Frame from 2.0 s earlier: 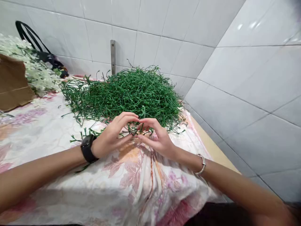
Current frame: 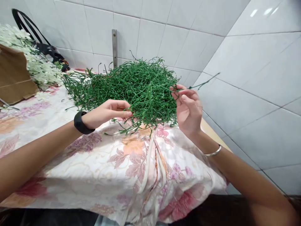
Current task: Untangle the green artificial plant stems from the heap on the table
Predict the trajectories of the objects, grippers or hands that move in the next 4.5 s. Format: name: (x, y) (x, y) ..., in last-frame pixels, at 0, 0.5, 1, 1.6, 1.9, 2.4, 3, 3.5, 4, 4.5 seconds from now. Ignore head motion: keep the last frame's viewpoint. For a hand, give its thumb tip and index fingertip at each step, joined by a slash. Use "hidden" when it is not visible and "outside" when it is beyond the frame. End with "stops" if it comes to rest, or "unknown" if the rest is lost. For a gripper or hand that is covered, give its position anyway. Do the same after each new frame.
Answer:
small bunch of green artificial stems: (134, 118) (134, 110) (122, 97) (116, 86) (105, 83) (124, 84) (118, 97) (127, 125) (132, 130) (132, 130)
left hand: (131, 114)/(130, 112) (130, 110)/(131, 109) (134, 116)/(142, 111) (117, 90)/(124, 80) (123, 97)/(128, 86) (103, 86)/(97, 67) (121, 103)/(120, 77) (137, 120)/(137, 117) (138, 126)/(142, 124) (138, 129)/(138, 125)
right hand: (185, 95)/(182, 92) (168, 92)/(171, 74) outside/(98, 23) (152, 73)/(147, 75) (141, 72)/(138, 84) (156, 82)/(153, 87) (130, 89)/(121, 86) (144, 125)/(141, 115) (142, 130)/(143, 122) (141, 129)/(139, 123)

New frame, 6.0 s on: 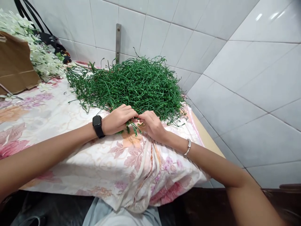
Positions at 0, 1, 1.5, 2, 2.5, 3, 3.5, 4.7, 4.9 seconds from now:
small bunch of green artificial stems: (133, 125) (135, 131) (135, 127) (134, 121) (136, 125) (133, 125) (134, 126) (137, 127) (136, 124)
left hand: (132, 117)/(136, 120) (138, 127)/(137, 127) (134, 118)/(137, 118) (136, 120)/(138, 112) (139, 125)/(144, 114) (134, 118)/(142, 115) (135, 120)/(139, 118) (134, 118)/(140, 118) (130, 113)/(137, 115)
right hand: (142, 121)/(138, 120) (143, 129)/(145, 131) (147, 123)/(154, 130) (146, 120)/(143, 116) (140, 125)/(141, 121) (147, 125)/(149, 127) (144, 127)/(146, 123) (148, 123)/(147, 122) (148, 122)/(147, 123)

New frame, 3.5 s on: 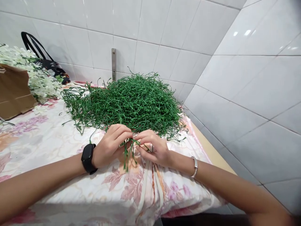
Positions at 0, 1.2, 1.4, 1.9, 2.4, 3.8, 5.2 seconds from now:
small bunch of green artificial stems: (129, 148) (133, 149) (131, 146) (117, 131) (123, 139) (125, 142) (128, 148)
left hand: (130, 141)/(134, 139) (129, 139)/(135, 138) (124, 133)/(131, 135) (120, 120)/(120, 124) (128, 132)/(129, 130) (130, 131)/(132, 130) (134, 137)/(136, 138)
right hand: (140, 148)/(141, 145) (144, 143)/(143, 143) (144, 143)/(142, 144) (145, 137)/(141, 143) (142, 136)/(139, 136) (149, 133)/(145, 133) (145, 139)/(142, 140)

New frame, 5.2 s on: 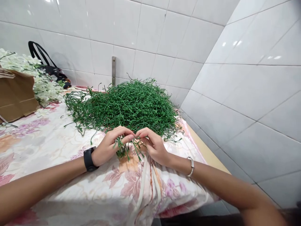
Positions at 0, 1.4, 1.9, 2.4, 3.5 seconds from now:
left hand: (133, 136)/(135, 137) (133, 141)/(132, 143) (131, 139)/(130, 142) (131, 138)/(133, 140) (129, 138)/(133, 138)
right hand: (143, 138)/(141, 139) (137, 142)/(134, 139) (136, 142)/(132, 136) (138, 139)/(132, 131) (137, 140)/(132, 135)

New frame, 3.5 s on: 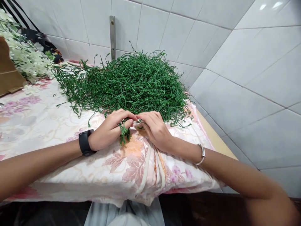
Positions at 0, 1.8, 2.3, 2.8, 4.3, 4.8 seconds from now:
small bunch of green artificial stems: (125, 130) (133, 141) (119, 140) (123, 134) (126, 128) (129, 129)
left hand: (133, 121)/(137, 122) (135, 135)/(143, 139) (130, 128)/(131, 135) (133, 119)/(137, 122) (132, 119)/(134, 116) (135, 123)/(135, 117)
right hand: (142, 124)/(137, 119) (149, 121)/(159, 137) (235, 60)/(215, 97) (241, 22)/(207, 70) (137, 123)/(138, 114) (138, 122)/(137, 118)

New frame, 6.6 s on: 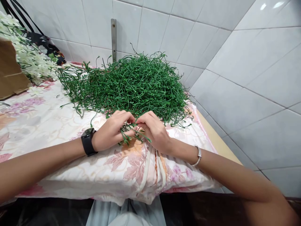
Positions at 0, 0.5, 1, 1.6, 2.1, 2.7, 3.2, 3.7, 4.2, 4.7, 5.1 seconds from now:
small bunch of green artificial stems: (131, 133) (129, 136) (130, 132) (131, 138) (129, 145) (120, 126) (120, 128) (125, 133) (124, 126) (125, 127) (128, 133)
left hand: (134, 129)/(134, 126) (131, 127)/(132, 133) (133, 122)/(135, 120) (136, 131)/(137, 133) (137, 135)/(140, 138) (129, 116)/(131, 111) (132, 118)/(132, 112) (136, 128)/(138, 122) (131, 120)/(135, 115) (132, 121)/(135, 118) (133, 127)/(138, 121)
right hand: (139, 126)/(136, 126) (140, 128)/(137, 130) (141, 122)/(138, 120) (140, 122)/(145, 130) (141, 116)/(155, 128) (164, 97)/(157, 106) (161, 101)/(158, 96) (138, 133)/(137, 129) (144, 117)/(144, 115) (143, 121)/(144, 113) (140, 125)/(140, 119)

